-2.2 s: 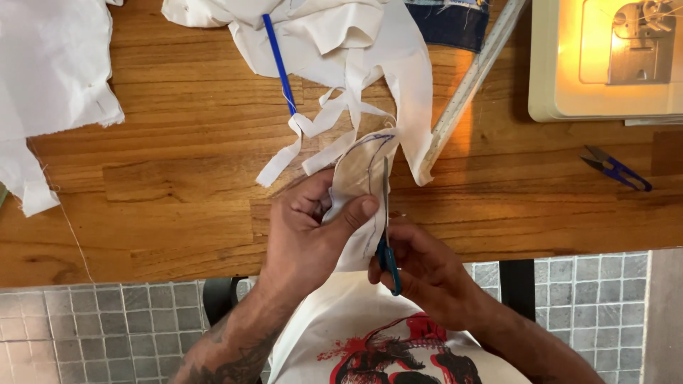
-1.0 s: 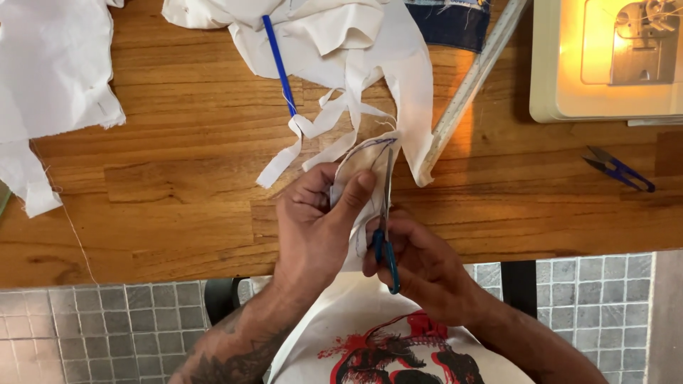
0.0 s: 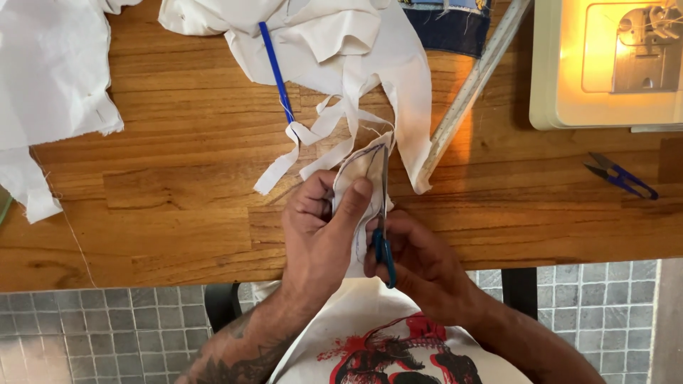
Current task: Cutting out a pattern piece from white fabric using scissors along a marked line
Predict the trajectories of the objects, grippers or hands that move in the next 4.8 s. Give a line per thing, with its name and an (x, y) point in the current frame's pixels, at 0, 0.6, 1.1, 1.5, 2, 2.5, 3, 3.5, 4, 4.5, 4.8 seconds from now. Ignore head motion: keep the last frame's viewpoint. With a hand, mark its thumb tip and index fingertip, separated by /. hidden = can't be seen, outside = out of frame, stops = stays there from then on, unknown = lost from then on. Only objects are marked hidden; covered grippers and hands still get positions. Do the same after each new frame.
teal-handled scissors: (383, 222) (375, 226) (366, 230) (369, 233) (373, 243) (377, 231) (379, 224) (375, 227) (373, 222) stops
white fabric pattern piece with blue outline: (361, 201) (352, 210) (334, 219) (331, 223) (340, 229) (352, 219) (355, 215) (348, 219) stops
left hand: (363, 182)/(354, 204) (354, 169)/(349, 188) (330, 174)/(338, 197) (338, 191)/(342, 190) (344, 203)/(341, 176) (354, 195)/(349, 174) (356, 191)/(351, 176) (359, 184)/(348, 167) (360, 185)/(350, 172) (364, 188)/(353, 174) (355, 184)/(350, 169)
right hand: (383, 270)/(369, 230) (373, 276)/(365, 235) (367, 282)/(358, 243) (366, 288)/(359, 252) (371, 292)/(364, 250) (373, 279)/(366, 244) (375, 274)/(370, 236) (375, 279)/(368, 240) (371, 274)/(363, 239) (375, 272)/(366, 234) (377, 274)/(369, 238)

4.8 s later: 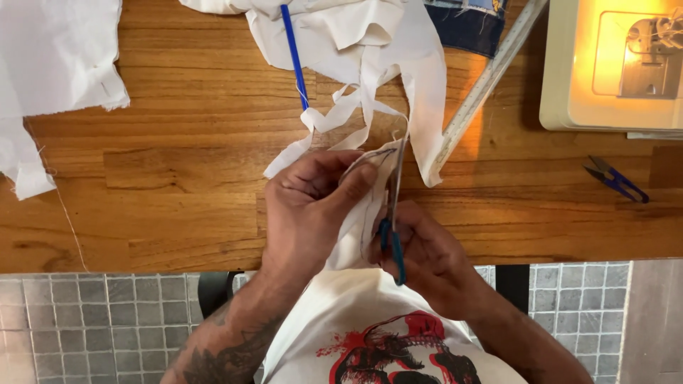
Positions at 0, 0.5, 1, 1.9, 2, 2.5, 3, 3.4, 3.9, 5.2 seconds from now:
teal-handled scissors: (393, 213) (402, 217) (398, 217) (404, 216) (402, 217) (394, 213) (395, 208) (396, 206) (397, 200) (394, 197)
left hand: (373, 173)/(367, 158) (386, 190)/(385, 151) (382, 177)/(367, 153) (387, 184)/(373, 160) (388, 184)/(374, 161) (380, 183)/(367, 155) (383, 183)/(371, 154) (382, 169)/(378, 168) (383, 161)/(381, 162) (383, 154)/(379, 156)
right hand: (391, 263)/(381, 228) (406, 265)/(391, 227) (398, 263)/(386, 228) (400, 264)/(391, 226) (402, 265)/(391, 229) (395, 260)/(384, 230) (395, 258)/(384, 217) (397, 257)/(386, 222) (397, 250)/(384, 218) (396, 249)/(381, 218)

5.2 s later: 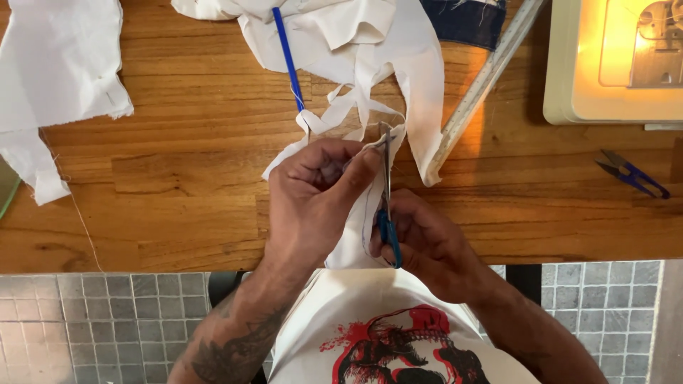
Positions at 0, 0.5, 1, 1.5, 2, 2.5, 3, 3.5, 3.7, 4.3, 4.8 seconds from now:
teal-handled scissors: (387, 198) (386, 196) (386, 195) (383, 195) (386, 191) (388, 191) (388, 196) (389, 198) (390, 195) (407, 176) (355, 153)
white fabric pattern piece with blue outline: (361, 208) (359, 208) (360, 210) (356, 212) (359, 212) (357, 213) (353, 219) (352, 220) (350, 219) (347, 219) (317, 234)
left hand: (375, 156)/(372, 157) (372, 159)/(373, 161) (372, 159)/(374, 164) (376, 153)/(373, 148) (375, 150)/(377, 157) (377, 153)/(376, 162) (376, 161)/(376, 176) (375, 164)/(376, 180) (374, 162)/(373, 180) (352, 170)/(348, 118) (328, 176)/(331, 159)
right hand: (388, 251)/(375, 220) (385, 248)/(373, 221) (384, 245)/(374, 221) (382, 245)/(371, 213) (385, 245)/(374, 212) (389, 244)/(376, 210) (389, 251)/(382, 228) (390, 252)/(378, 221) (391, 247)/(382, 220) (404, 241)/(385, 183) (360, 225)/(341, 160)

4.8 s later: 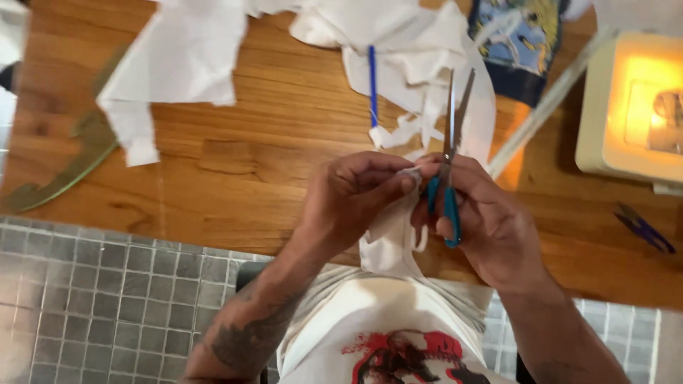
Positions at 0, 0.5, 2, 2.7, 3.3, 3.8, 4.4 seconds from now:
teal-handled scissors: (447, 166) (398, 145) (519, 150) (395, 231) (391, 224) (395, 214) (407, 195)
white fabric pattern piece with blue outline: (391, 229) (374, 232) (354, 173) (349, 191) (348, 197) (350, 198) (353, 201)
left hand: (410, 183)/(413, 171) (381, 163)/(377, 160) (349, 144)/(372, 117) (356, 145)/(359, 123) (361, 148)/(364, 127) (369, 168)/(361, 159) (364, 172)/(357, 156)
right hand: (441, 224)/(429, 172) (404, 196)/(383, 152) (501, 187)/(505, 141) (415, 279)/(380, 243) (417, 269)/(377, 234) (419, 257)/(379, 226) (412, 235)/(402, 191)

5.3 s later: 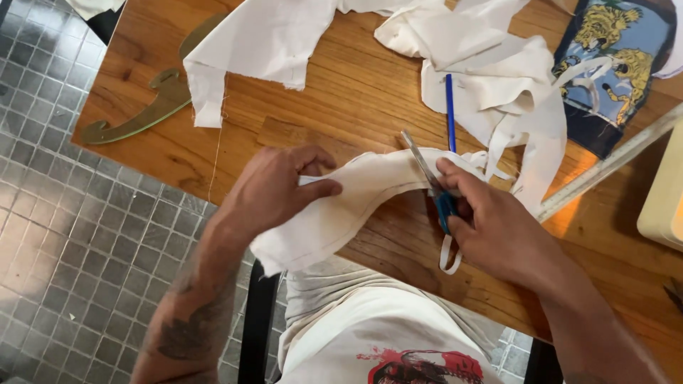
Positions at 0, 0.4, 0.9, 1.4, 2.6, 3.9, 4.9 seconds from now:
teal-handled scissors: (435, 186) (445, 156) (400, 158) (538, 152) (671, 210) (664, 204) (543, 234)
white fabric pattern piece with blue outline: (347, 201) (350, 196) (350, 215) (428, 190) (496, 212) (479, 208) (452, 220)
left hand: (335, 188)/(332, 165) (358, 185)/(343, 173) (379, 192)/(372, 188) (414, 179)/(406, 173) (465, 199)/(455, 188) (452, 184)/(446, 170) (440, 192)/(434, 180)
right hand: (450, 221)/(441, 177) (450, 206)/(441, 156) (428, 192)/(393, 163) (526, 203)/(514, 161) (577, 261)/(614, 211) (579, 256)/(616, 204) (604, 276)/(588, 227)

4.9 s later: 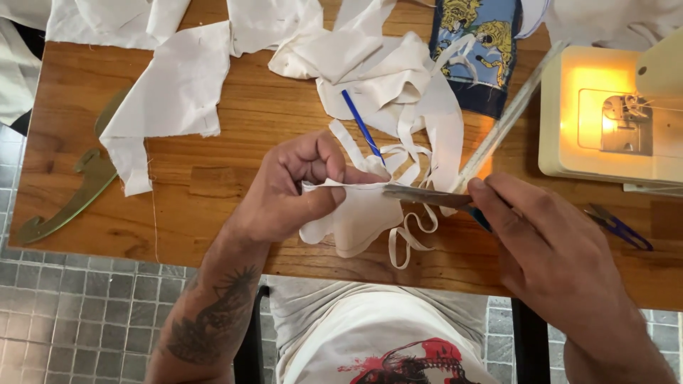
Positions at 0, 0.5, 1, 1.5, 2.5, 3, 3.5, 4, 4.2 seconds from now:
teal-handled scissors: (454, 201) (451, 194) (444, 188) (414, 160) (459, 118) (462, 186) (440, 197) (439, 192) (429, 195)
white fabric pattern piece with blue outline: (361, 213) (362, 211) (360, 206) (362, 211) (386, 197) (384, 179) (386, 172) (390, 177) (388, 181)
left hand: (344, 192)/(333, 183) (350, 190)/(337, 181) (343, 182)/(330, 175) (357, 185)/(351, 180) (391, 179)/(391, 171) (380, 160)/(382, 151) (385, 155)/(390, 148) (388, 158)/(391, 151) (389, 160)/(393, 154)
right hand: (517, 222)/(479, 184) (513, 207)/(483, 178) (502, 218)/(468, 180) (378, 185)/(378, 174) (406, 136)/(407, 144) (479, 224)/(458, 182) (469, 232)/(448, 191) (471, 227)/(450, 189) (463, 237)/(441, 194)

